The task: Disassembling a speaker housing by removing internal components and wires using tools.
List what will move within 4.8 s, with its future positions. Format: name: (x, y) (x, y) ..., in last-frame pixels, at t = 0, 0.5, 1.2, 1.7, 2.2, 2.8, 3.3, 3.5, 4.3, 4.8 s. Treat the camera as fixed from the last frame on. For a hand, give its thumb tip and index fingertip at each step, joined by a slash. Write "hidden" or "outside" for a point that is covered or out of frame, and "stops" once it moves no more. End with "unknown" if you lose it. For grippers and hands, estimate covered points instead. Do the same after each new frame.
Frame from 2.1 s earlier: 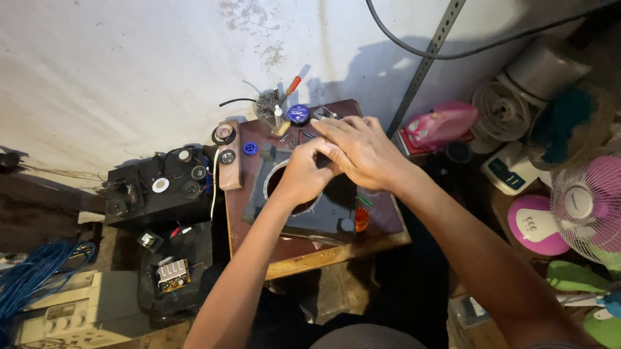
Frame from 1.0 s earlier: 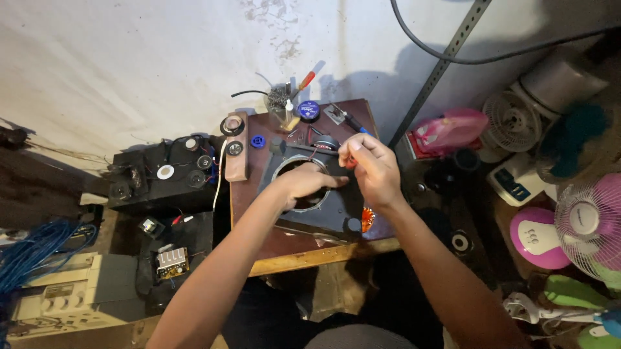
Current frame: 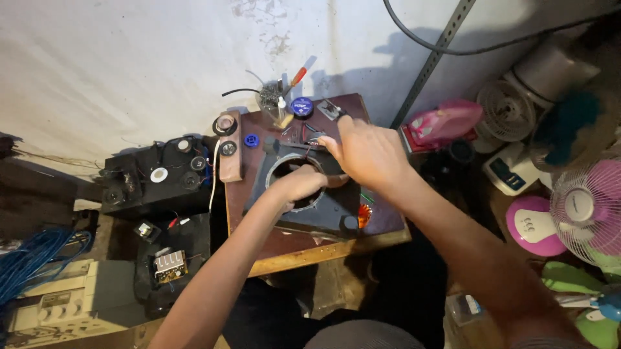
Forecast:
left hand: (362, 177)/(339, 175) (357, 176)/(338, 178) (365, 189)/(346, 180) (365, 186)/(349, 176) (363, 187)/(349, 175) (355, 186)/(327, 182) (352, 183)/(329, 185) (351, 182)/(327, 187) (352, 184)/(327, 187) (351, 185)/(327, 193)
right hand: (327, 140)/(350, 140) (334, 169)/(330, 147) (341, 167)/(341, 163) (337, 171)/(340, 156) (335, 173)/(338, 162) (345, 175)/(349, 154) (340, 170)/(340, 158) (337, 172)/(339, 157) (343, 171)/(344, 163) (338, 170)/(340, 160)

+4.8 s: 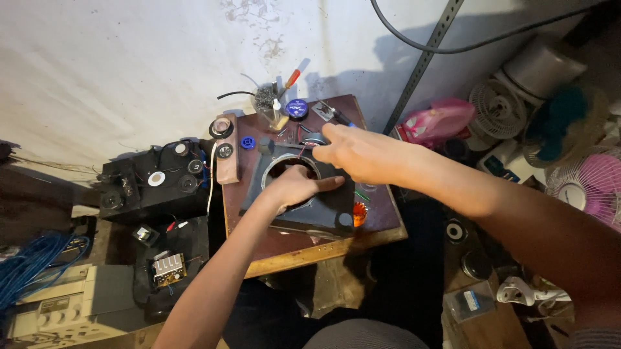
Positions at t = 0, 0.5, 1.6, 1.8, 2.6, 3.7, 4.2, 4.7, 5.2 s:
left hand: (344, 182)/(321, 191) (348, 180)/(324, 186) (335, 150)/(343, 148) (328, 151)/(329, 148) (330, 157)/(332, 162) (333, 156)/(328, 148) (330, 152)/(338, 148) (331, 152)/(340, 143) (331, 157)/(342, 149)
right hand: (331, 168)/(333, 157) (333, 168)/(330, 155) (314, 166)/(314, 122) (318, 161)/(311, 120) (322, 155)/(321, 118) (309, 158)/(310, 116) (313, 160)/(313, 120) stops

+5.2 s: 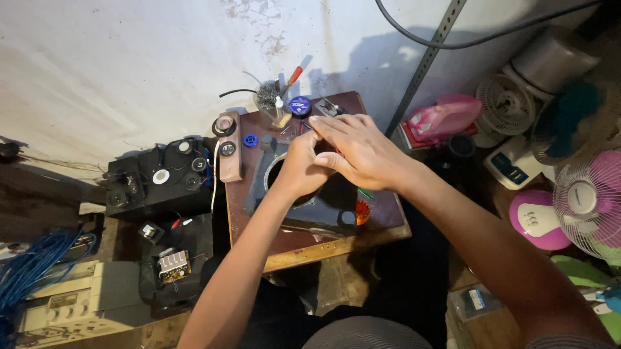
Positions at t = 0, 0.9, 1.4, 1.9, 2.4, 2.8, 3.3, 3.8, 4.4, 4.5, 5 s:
red and black handled screwdriver: (331, 149) (342, 150) (351, 147) (347, 150) hidden hidden hidden hidden hidden hidden hidden
left hand: (333, 156)/(343, 147) (332, 162)/(332, 151) (340, 167)/(332, 173) (335, 170)/(322, 170) (337, 170)/(321, 168) (331, 166)/(321, 167) (335, 163)/(317, 167) (334, 170)/(328, 169) (334, 165)/(324, 168) (337, 167)/(327, 168) (336, 170)/(327, 170)
right hand: (316, 159)/(312, 121) (332, 158)/(323, 126) (336, 155)/(333, 133) (337, 158)/(337, 139) (338, 159)/(348, 151) (336, 165)/(336, 160) (338, 166)/(338, 153) (339, 165)/(343, 155) (342, 168)/(339, 166) (342, 167)/(339, 169) (342, 162)/(340, 158)

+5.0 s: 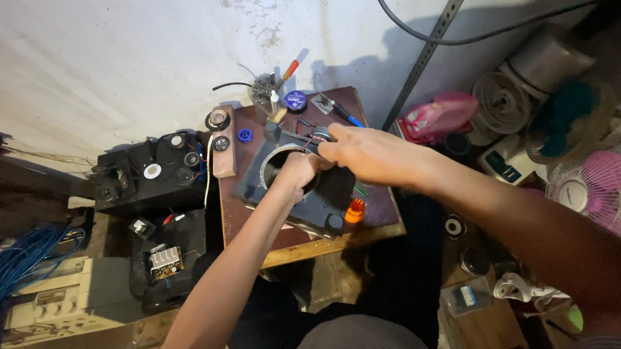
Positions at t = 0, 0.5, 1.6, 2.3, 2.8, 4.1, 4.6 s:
left hand: (332, 168)/(323, 168) (336, 153)/(321, 162) (332, 159)/(324, 170) (340, 167)/(335, 169) (341, 172)/(327, 176) (336, 167)/(319, 168) (330, 153)/(311, 166)
right hand: (338, 159)/(336, 156) (338, 168)/(337, 163) (330, 173)/(330, 168) (335, 167)/(342, 154) (332, 172)/(338, 160) (326, 159)/(326, 147) (321, 151)/(326, 135)

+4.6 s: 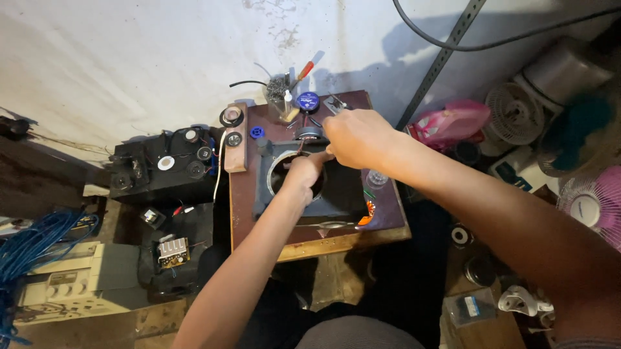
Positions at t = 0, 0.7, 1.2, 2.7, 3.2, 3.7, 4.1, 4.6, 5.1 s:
red and black handled screwdriver: hidden hidden hidden hidden hidden hidden hidden (379, 109) (360, 136)
left hand: (340, 153)/(320, 165) (346, 145)/(332, 164) (343, 154)/(334, 166) (340, 158)/(347, 165) (342, 155)/(347, 163) (343, 152)/(346, 157) (338, 154)/(343, 162) (337, 134)/(321, 157) (319, 138)/(303, 157)
right hand: (331, 149)/(336, 134) (337, 153)/(350, 148) (328, 158)/(334, 152) (336, 151)/(341, 148) (333, 155)/(333, 155) (340, 150)/(345, 145) (334, 155)/(335, 150) (371, 108)/(373, 103) (352, 140)/(353, 136)

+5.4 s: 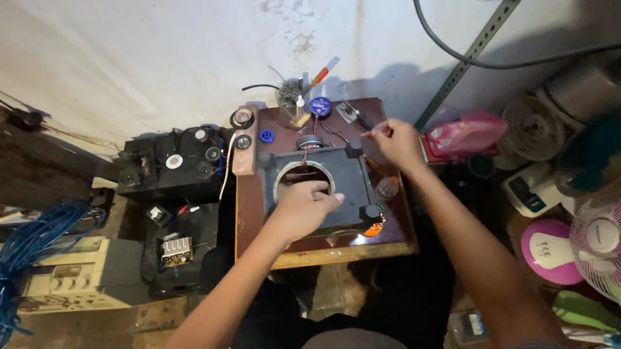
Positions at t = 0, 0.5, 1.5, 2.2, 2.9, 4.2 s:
red and black handled screwdriver: (378, 132) (410, 145) (379, 193) (377, 193) (364, 194) hidden
left hand: (343, 200)/(328, 186) (332, 200)/(324, 211) (341, 205)/(323, 180) stops
right hand: (374, 135)/(377, 133) (399, 146)/(402, 135) (370, 194)/(368, 185) (367, 195)/(367, 184) (351, 197)/(370, 195) (351, 202)/(361, 197)

